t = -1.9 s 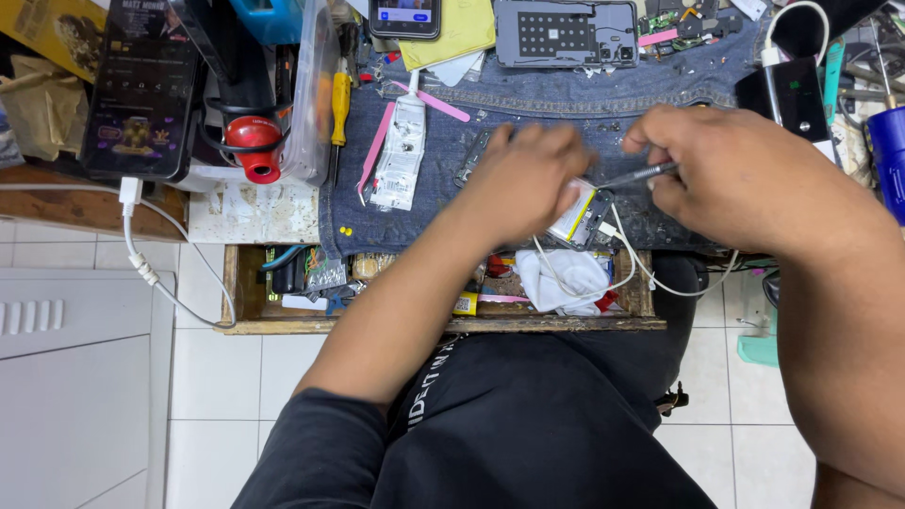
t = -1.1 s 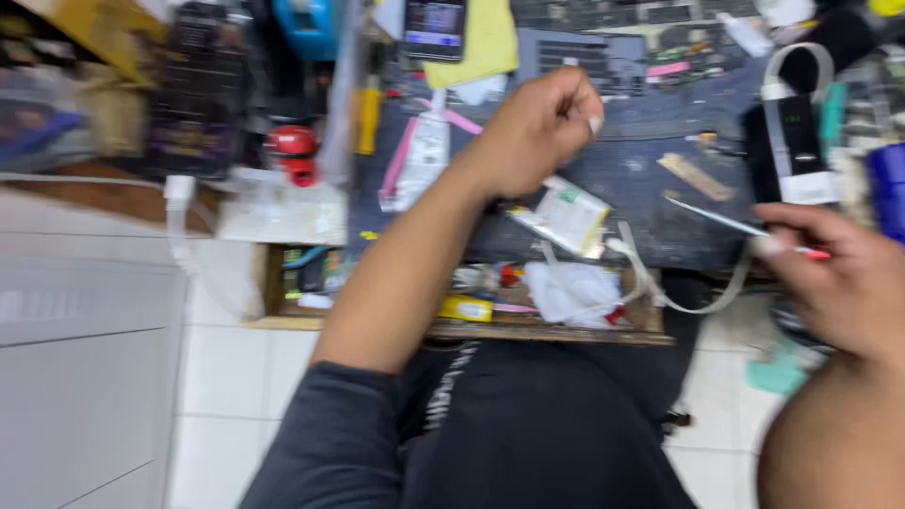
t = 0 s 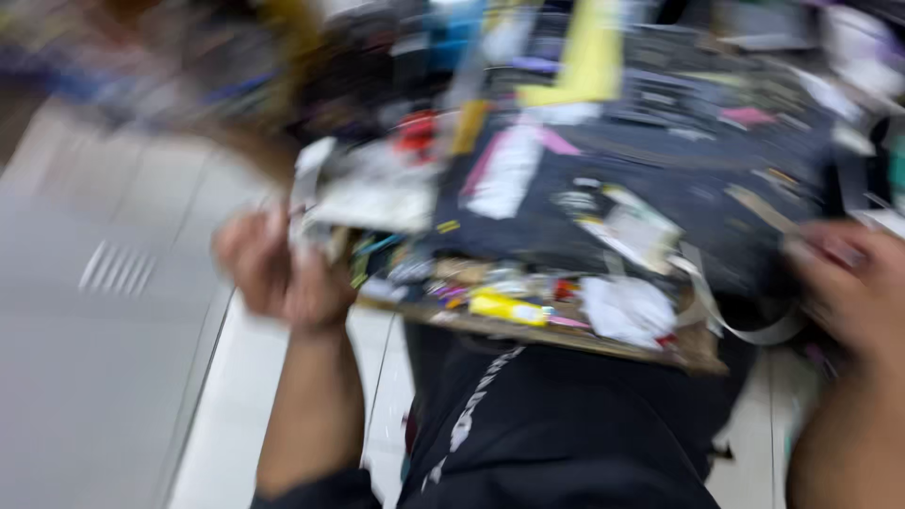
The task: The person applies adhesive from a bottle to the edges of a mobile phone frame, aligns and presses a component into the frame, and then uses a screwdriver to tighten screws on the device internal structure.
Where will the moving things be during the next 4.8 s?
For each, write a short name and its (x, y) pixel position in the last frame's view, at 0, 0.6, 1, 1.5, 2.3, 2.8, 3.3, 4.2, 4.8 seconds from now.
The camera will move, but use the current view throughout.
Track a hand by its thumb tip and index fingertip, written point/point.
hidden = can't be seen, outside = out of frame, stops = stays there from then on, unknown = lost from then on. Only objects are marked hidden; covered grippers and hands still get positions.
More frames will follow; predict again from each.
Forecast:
precision screwdriver with red cap: (834, 252) outside (894, 338) (888, 337) (900, 322) (851, 317) (891, 336) outside (903, 369)
left hand: (342, 236)/(327, 221) (757, 384)/(826, 322) (758, 383)/(818, 326) (756, 384)/(816, 326) (833, 339)/(845, 335) (830, 353)/(830, 329) (803, 333)/(828, 326) (811, 330)/(810, 321) (787, 283)/(790, 282)
right hand: (779, 251)/(790, 241) (868, 346)/outside (849, 343)/outside (846, 342)/outside (871, 326)/outside (860, 311)/outside (890, 331)/outside outside (894, 368)/outside

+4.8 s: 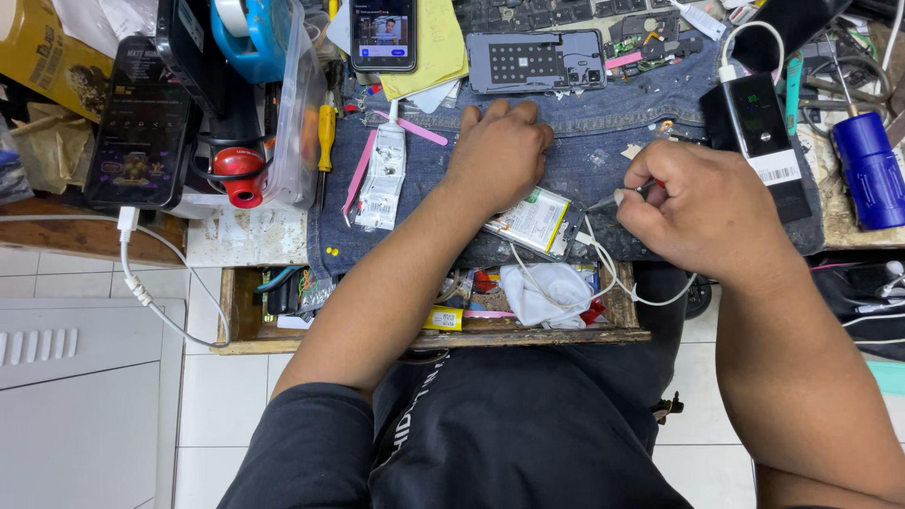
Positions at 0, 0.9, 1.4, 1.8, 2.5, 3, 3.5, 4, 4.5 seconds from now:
precision screwdriver with red cap: (626, 195) (596, 197) (591, 202) (586, 192) (606, 183) (613, 184) (626, 172) (623, 199) hidden
left hand: (532, 157)/(537, 153) (512, 178)/(516, 161) (518, 210)/(523, 182) (570, 205)/(582, 183) (556, 208)/(588, 183) (556, 209)/(586, 187) (570, 200)/(575, 190) (537, 167)/(541, 163) (576, 226)/(591, 207)
right hand: (621, 199)/(638, 187) (588, 203)/(595, 179) (599, 198)/(607, 172) (598, 192)/(608, 163) (602, 181)/(603, 157) (612, 189)/(619, 166) (621, 187)/(624, 157) (614, 207)/(626, 194) (580, 212)/(588, 188)

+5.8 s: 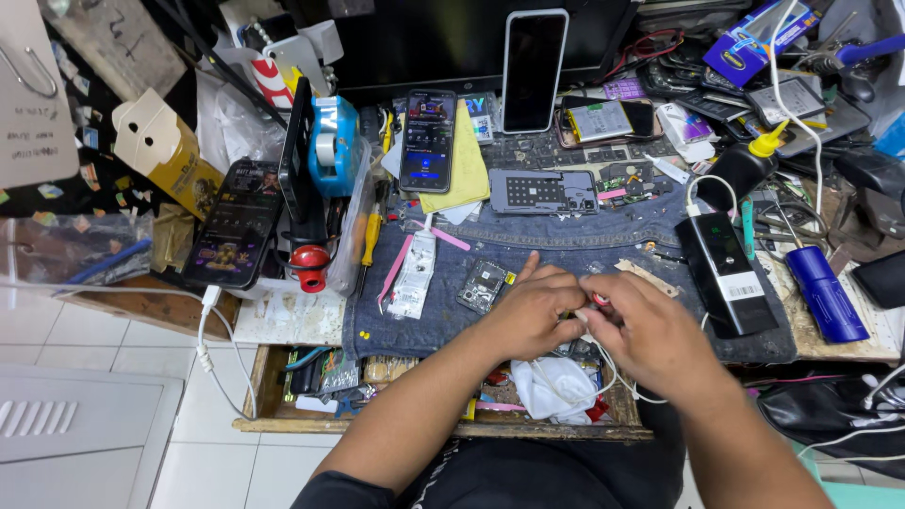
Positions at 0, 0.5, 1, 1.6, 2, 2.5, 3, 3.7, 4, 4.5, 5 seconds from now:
precision screwdriver with red cap: (591, 304) (603, 303) (615, 304) (638, 288) (614, 296) (587, 300) (589, 291) (589, 295) (599, 289) (598, 297) (604, 295)
left hand: (582, 330)/(585, 310) (589, 326)/(581, 305) (564, 332)/(578, 293) (579, 309)/(579, 299) (551, 264)/(557, 262) (574, 307)/(588, 295) (580, 314)/(583, 297) (559, 309)/(580, 285) (549, 315)/(572, 291) (553, 326)/(570, 303) (554, 325)/(572, 303)
right hand: (585, 316)/(589, 285) (588, 312)/(611, 264) (603, 313)/(623, 266) (624, 298)/(661, 255) (604, 303)/(629, 262) (589, 309)/(588, 267) (581, 299)/(582, 255) (582, 301)/(588, 257) (584, 299)/(605, 251) (584, 308)/(601, 258) (597, 300)/(611, 258)

